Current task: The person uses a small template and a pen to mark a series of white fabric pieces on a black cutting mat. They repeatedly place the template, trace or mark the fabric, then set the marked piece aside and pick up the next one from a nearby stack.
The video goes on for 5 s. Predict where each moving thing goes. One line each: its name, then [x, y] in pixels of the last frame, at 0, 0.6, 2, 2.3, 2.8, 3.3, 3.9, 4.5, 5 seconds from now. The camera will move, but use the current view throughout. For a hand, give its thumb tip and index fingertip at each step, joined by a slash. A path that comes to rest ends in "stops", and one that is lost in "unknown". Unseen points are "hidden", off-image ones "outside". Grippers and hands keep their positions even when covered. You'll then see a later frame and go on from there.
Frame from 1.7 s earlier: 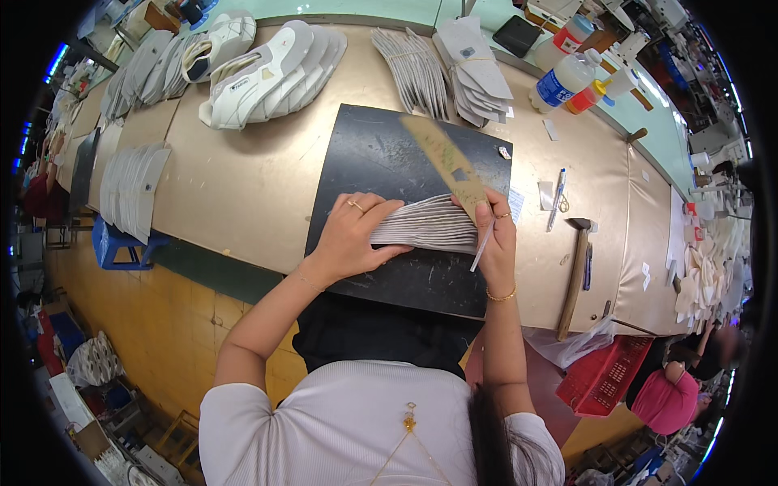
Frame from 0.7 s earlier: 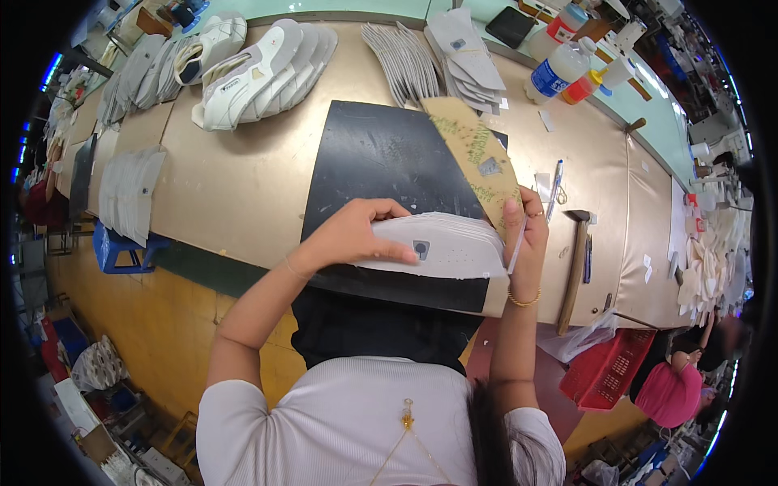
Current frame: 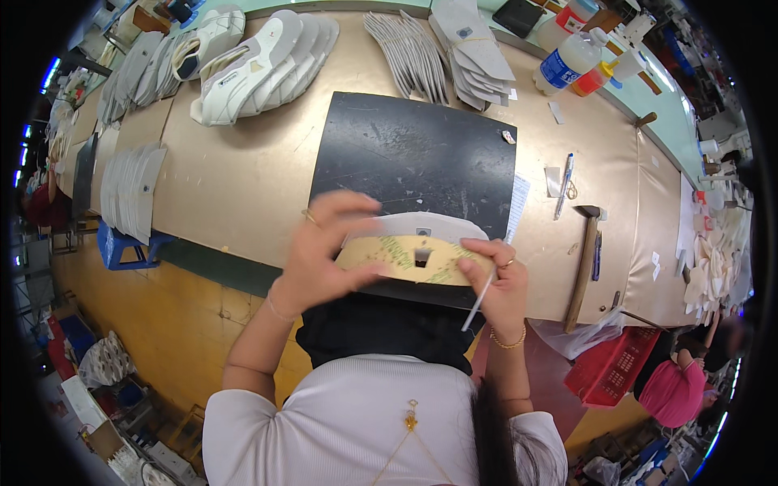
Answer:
yellow card template with cutout: [411, 259] [423, 242] [426, 243] [426, 241] [427, 241] [427, 241] [431, 217] [411, 175] [429, 240]
thin translucent marking pen: [480, 299] [487, 273] [513, 243] [476, 206] [453, 213] [454, 232] [570, 242] [564, 245] [550, 249]
white fabric piece: hidden hidden hidden hidden hidden hidden [430, 227] [393, 145] [381, 159]
left hand: [382, 254]/[372, 224] [402, 271]/[411, 240] [405, 263]/[413, 238] [409, 261]/[414, 237] [412, 259]/[412, 237] [413, 259]/[411, 238] [402, 241]/[404, 213] [380, 207]/[381, 177] [404, 264]/[412, 240]
right hand: [455, 262]/[462, 243] [459, 253]/[472, 230] [462, 221]/[459, 207] [432, 213]/[437, 213] [426, 222]/[434, 217] [426, 224]/[437, 226] [525, 212]/[530, 218] [533, 216]/[539, 211] [519, 220]/[525, 214]

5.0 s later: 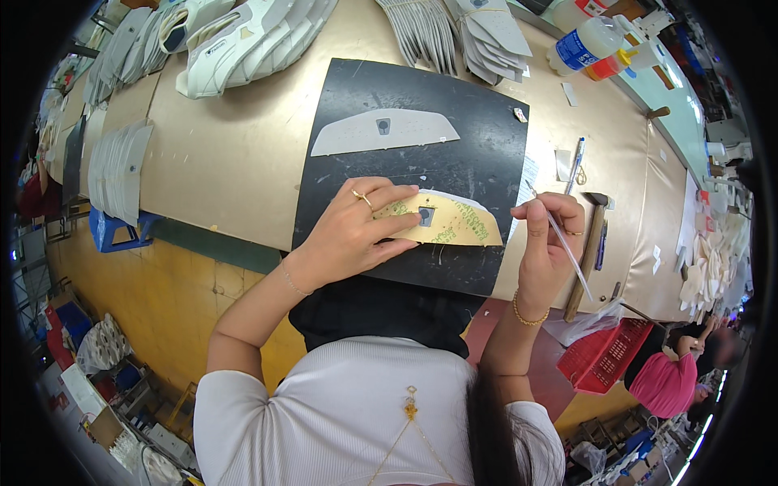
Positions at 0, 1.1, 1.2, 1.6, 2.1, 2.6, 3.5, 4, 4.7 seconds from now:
yellow card template with cutout: [432, 220] [425, 219] [425, 219] [422, 221] [431, 207] [397, 135] [427, 218] stops
thin translucent marking pen: [560, 239] [457, 185] [454, 187] [445, 199] [554, 218] [564, 235] [529, 222] [460, 186] [525, 210]
white fabric piece: hidden hidden hidden hidden [430, 218] [379, 104] [370, 114] stops
left hand: [404, 245]/[413, 220] [405, 239]/[409, 220] [407, 240]/[411, 221] [409, 242]/[410, 221] [404, 234]/[406, 204] [369, 168]/[369, 135] [402, 245]/[410, 220] [404, 241]/[410, 218] [406, 240]/[407, 212]
right hand: [530, 206]/[536, 200] [421, 194]/[434, 192] [421, 196]/[432, 192] [425, 196]/[437, 198] [513, 189]/[512, 193] [522, 199]/[523, 197] [474, 199]/[478, 201] [425, 194]/[436, 196] [467, 186]/[474, 186]

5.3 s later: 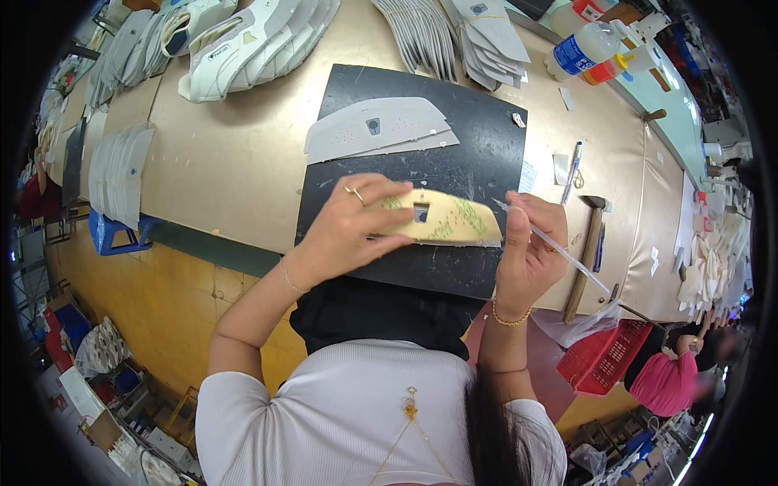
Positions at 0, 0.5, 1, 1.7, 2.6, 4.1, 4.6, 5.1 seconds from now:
yellow card template with cutout: [429, 216] [428, 223] [425, 224] [429, 220] [435, 223] [432, 228] [385, 117] [438, 223]
thin translucent marking pen: [553, 244] [523, 223] [462, 201] [536, 226] [547, 238] [474, 192] [578, 230] [553, 227]
white fabric piece: hidden hidden hidden [429, 230] [383, 140] stops
white fabric piece: hidden hidden hidden hidden hidden hidden [388, 127] [365, 112]
left hand: [400, 242]/[408, 216] [405, 247]/[413, 225] [406, 245]/[414, 224] [405, 243]/[410, 213] [410, 247]/[419, 223] [416, 250]/[425, 226] [364, 153]/[356, 121] [412, 246]/[423, 222]
right hand: [506, 207]/[513, 205] [470, 205]/[476, 207] [430, 202]/[436, 202] [479, 196]/[486, 198] [494, 204]/[502, 207] [432, 195]/[446, 204] [537, 193]/[532, 210] [507, 197]/[509, 214]

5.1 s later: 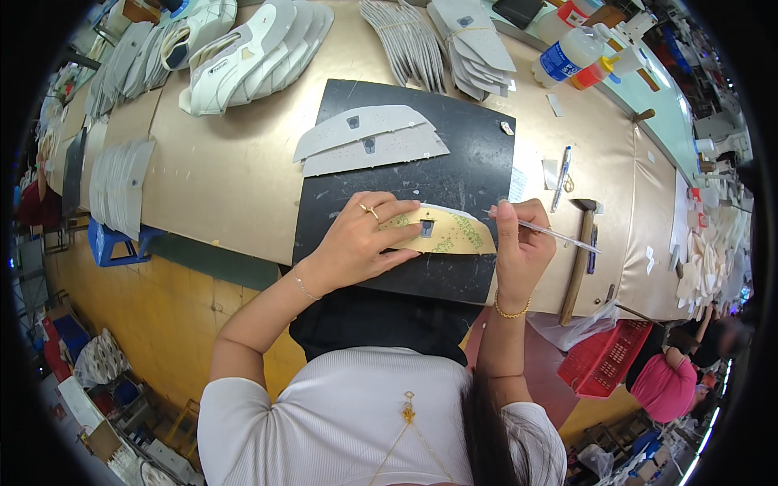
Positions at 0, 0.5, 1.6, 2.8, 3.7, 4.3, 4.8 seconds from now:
thin translucent marking pen: [542, 230] [503, 220] [447, 196] [543, 230] [515, 225] [461, 198] [449, 203]
right hand: [496, 203]/[499, 219] [460, 209]/[466, 217] [429, 208]/[438, 208] [494, 201]/[495, 194] [465, 204]/[467, 198] [423, 209]/[429, 210] [421, 208]/[428, 209]

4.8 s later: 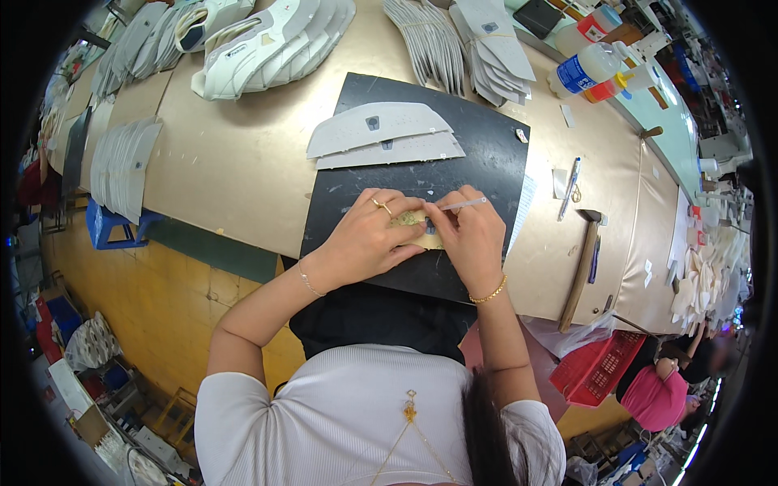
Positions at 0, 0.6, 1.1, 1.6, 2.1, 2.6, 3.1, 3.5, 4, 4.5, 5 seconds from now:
yellow card template with cutout: [428, 230] [441, 235] [424, 168] [440, 229] [438, 228] [434, 229] [441, 226] [457, 220] [419, 153] [434, 228] [435, 227]
thin translucent marking pen: [461, 204] [496, 224] [539, 232] [547, 241] [532, 235] [476, 213] [473, 210] [504, 193] [578, 230] [551, 243] [540, 239]
white fabric piece: hidden hidden [424, 143] [382, 127] stops
white fabric piece: hidden hidden hidden hidden hidden hidden hidden hidden [408, 141] [365, 121] [365, 121]
left hand: [413, 251]/[421, 228] [419, 253]/[427, 229] [391, 194]/[397, 167] [414, 252]/[425, 231] [414, 252]/[425, 231] [415, 251]/[425, 231] [428, 253]/[429, 231] [439, 245]/[436, 226] [403, 187]/[396, 148] [415, 251]/[423, 229] [417, 251]/[422, 229]
right hand: [433, 208]/[439, 209] [469, 207]/[472, 210] [527, 215]/[526, 197] [530, 221]/[523, 208] [510, 216]/[501, 209] [446, 209]/[449, 209] [446, 201]/[458, 210] [472, 187]/[476, 202] [561, 208]/[544, 206] [527, 221]/[519, 225] [510, 218]/[504, 221]

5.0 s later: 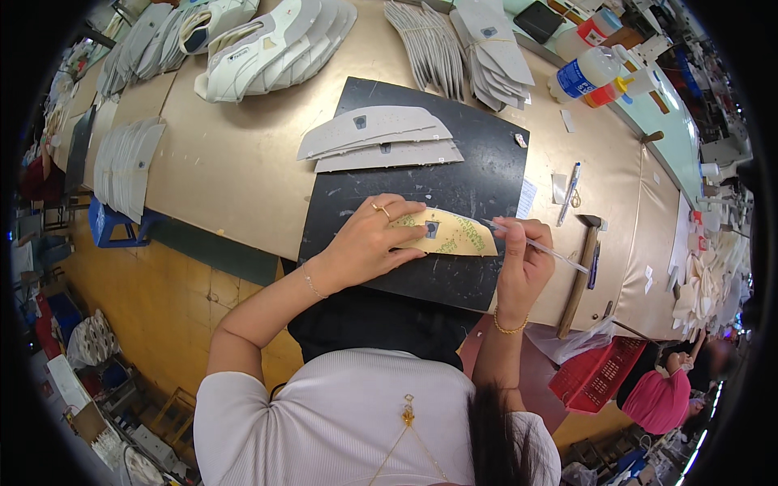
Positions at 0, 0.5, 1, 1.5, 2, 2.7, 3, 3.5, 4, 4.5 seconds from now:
yellow card template with cutout: [434, 232] [432, 232] [433, 231] [430, 200] [436, 232] [432, 231] [432, 232] [433, 231] [427, 190] [434, 233]
thin translucent marking pen: [539, 245] [472, 211] [464, 210] [550, 234] [542, 244] [482, 224] [470, 220] [464, 216] [552, 246] [540, 250]
white fabric piece: hidden hidden hidden [431, 210] [379, 132] [379, 132] [379, 132] [379, 132] [379, 132] hidden
white fabric piece: hidden hidden hidden hidden hidden hidden hidden hidden [428, 200] [381, 142]
left hand: [416, 255]/[421, 234] [417, 255]/[424, 234] [418, 255]/[425, 234] [408, 225]/[412, 189] [415, 251]/[423, 229] [416, 253]/[422, 233] [417, 252]/[421, 234] [417, 252]/[421, 234] [401, 215]/[402, 187] [413, 254]/[420, 231]
right hand: [509, 224]/[502, 227] [443, 211]/[448, 212] [437, 210]/[443, 212] [527, 210]/[514, 206] [518, 220]/[508, 216] [451, 213]/[451, 217] [441, 213]/[446, 216] [439, 207]/[445, 210] [526, 222]/[515, 216] [516, 226]/[503, 223]

